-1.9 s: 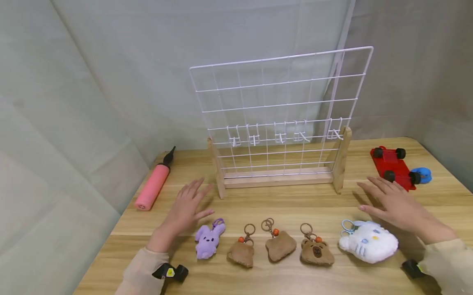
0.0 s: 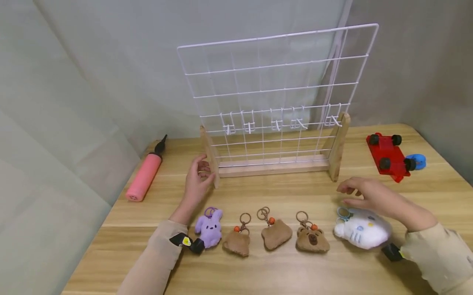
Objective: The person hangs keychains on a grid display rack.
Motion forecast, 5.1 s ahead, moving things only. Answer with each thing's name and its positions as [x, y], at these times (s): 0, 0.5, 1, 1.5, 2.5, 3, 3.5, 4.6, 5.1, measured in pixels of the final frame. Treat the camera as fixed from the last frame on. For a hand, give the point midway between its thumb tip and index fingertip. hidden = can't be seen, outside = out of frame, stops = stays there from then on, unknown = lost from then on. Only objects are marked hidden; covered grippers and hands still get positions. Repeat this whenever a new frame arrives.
white Hello Kitty plush keychain: [363, 229] [363, 229] [363, 229] [362, 233] [363, 236] [344, 200] [342, 171] [331, 154] [332, 154]
right hand: [334, 199] [334, 208] [334, 213] [333, 214] [343, 200] [343, 178] [344, 143] [335, 126] [344, 127]

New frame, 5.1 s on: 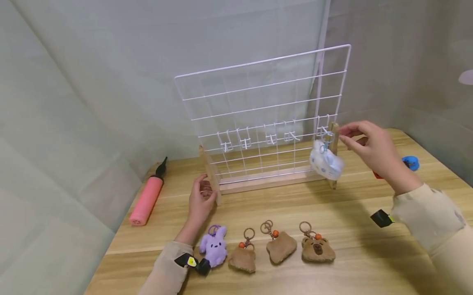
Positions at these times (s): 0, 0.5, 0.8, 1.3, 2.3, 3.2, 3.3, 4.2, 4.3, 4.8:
right hand: [333, 135] [341, 146] [338, 160] [328, 188] [300, 220] [296, 229] [296, 229] [298, 229] stops

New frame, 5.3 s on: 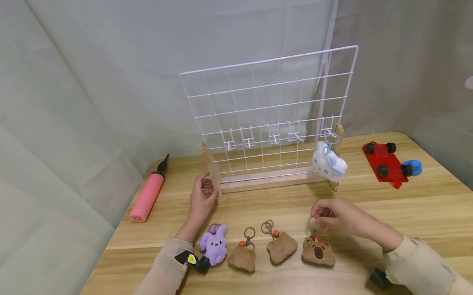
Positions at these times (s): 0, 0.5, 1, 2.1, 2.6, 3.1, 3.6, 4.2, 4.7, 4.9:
brown capybara plush keychain: [318, 252] [315, 236] [315, 208] [299, 164] [298, 162] stops
right hand: [307, 221] [309, 212] [312, 189] [298, 141] [296, 141] [295, 140] [299, 140] [294, 162] [287, 185] [282, 195]

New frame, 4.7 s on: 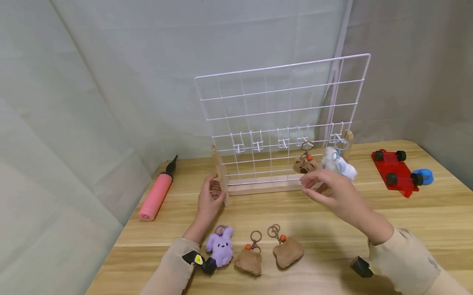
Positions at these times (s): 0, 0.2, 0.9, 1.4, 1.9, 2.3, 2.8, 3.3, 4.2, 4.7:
brown capybara plush keychain: [287, 252] [287, 252] [287, 252] [287, 252] [287, 252] [287, 253] [287, 253] [288, 252] [280, 221] [283, 202]
right hand: [296, 188] [290, 198] [274, 220] [266, 227] [264, 231] [264, 234] [266, 233] [266, 231] [273, 209] [276, 186]

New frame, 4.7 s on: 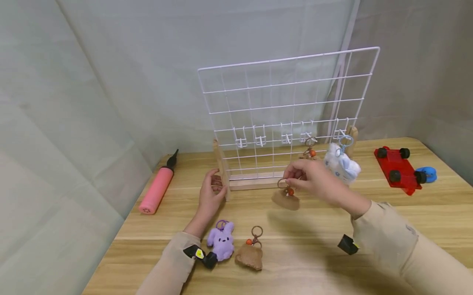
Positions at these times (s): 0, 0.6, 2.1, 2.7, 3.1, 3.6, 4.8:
brown capybara plush keychain: [286, 198] [292, 173] [291, 165] [285, 162] stops
right hand: [279, 182] [283, 150] [283, 142] [282, 140] [282, 148] [271, 175] [254, 228]

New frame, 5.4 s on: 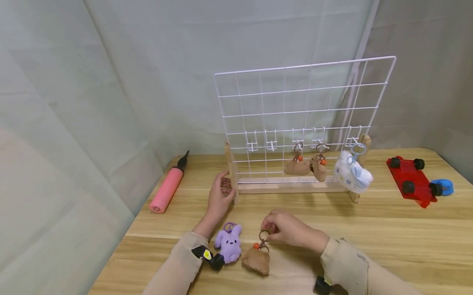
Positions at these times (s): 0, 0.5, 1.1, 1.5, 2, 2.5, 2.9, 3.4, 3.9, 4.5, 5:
brown capybara plush keychain: [256, 261] [256, 261] [256, 260] [257, 260] [258, 257] [264, 243] [266, 224] [267, 200] [267, 181] [272, 174] [272, 174]
right hand: [257, 236] [258, 237] [258, 236] [258, 236] [258, 230] [261, 219] [263, 202] [265, 177] [267, 157] [267, 151] [267, 152]

